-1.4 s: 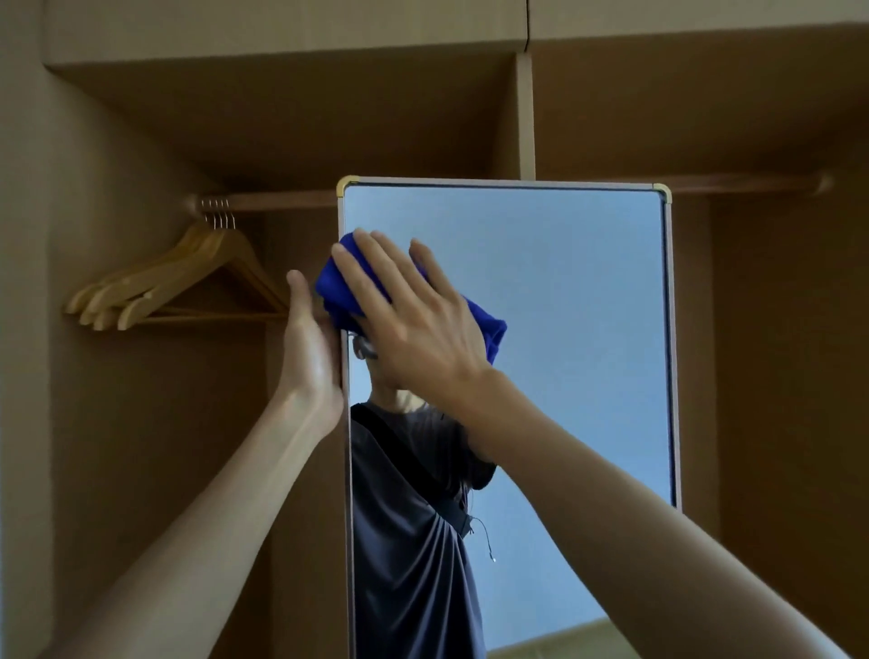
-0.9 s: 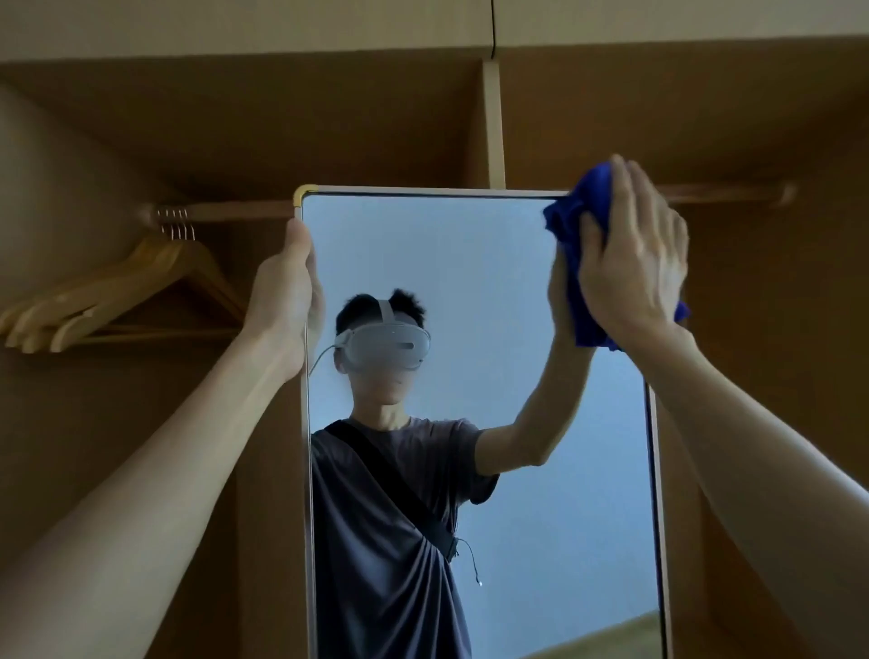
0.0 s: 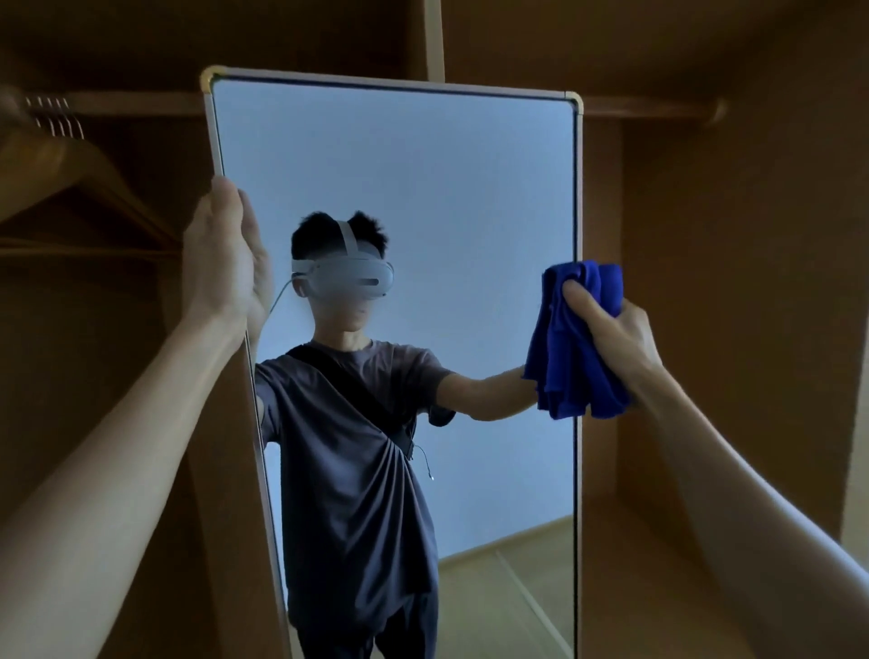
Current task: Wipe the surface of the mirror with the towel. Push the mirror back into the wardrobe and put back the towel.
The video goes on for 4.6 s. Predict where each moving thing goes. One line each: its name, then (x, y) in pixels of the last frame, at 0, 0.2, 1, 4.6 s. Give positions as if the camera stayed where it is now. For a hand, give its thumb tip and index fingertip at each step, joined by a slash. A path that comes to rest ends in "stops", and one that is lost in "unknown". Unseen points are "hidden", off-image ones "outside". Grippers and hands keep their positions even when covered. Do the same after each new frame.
blue towel: (577, 340) (580, 386) (605, 593) (609, 543)
framed rectangular mirror: (414, 380) (413, 388) (461, 425) (520, 551)
left hand: (222, 189)/(251, 187) (228, 209)/(246, 211) (372, 245)/(372, 236) (593, 507)/(600, 509)
right hand: (567, 283)/(572, 310) (569, 332)/(576, 354) (569, 544)/(589, 542) (609, 512)/(605, 538)

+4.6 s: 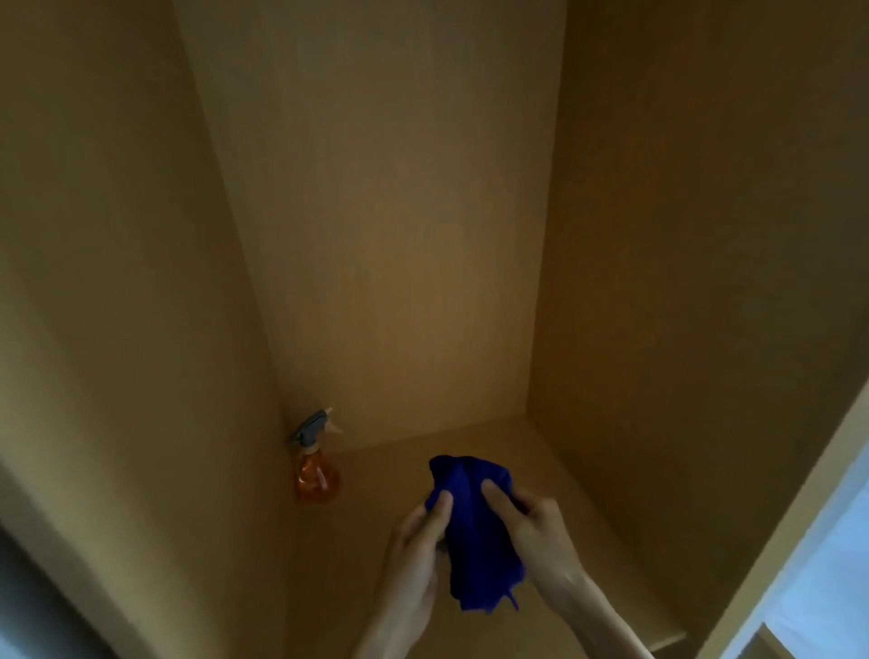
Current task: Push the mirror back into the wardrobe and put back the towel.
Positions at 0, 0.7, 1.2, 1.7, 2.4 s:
blue towel: (475, 530) (492, 584) (495, 629) stops
left hand: (454, 492)/(469, 486) (366, 549)/(384, 549) (382, 586)/(394, 589) (458, 629)/(438, 607) (452, 620)/(412, 578)
right hand: (485, 483)/(480, 508) (570, 506)/(577, 544) (561, 540)/(553, 539) (491, 605)/(486, 589) (525, 606)/(509, 555)

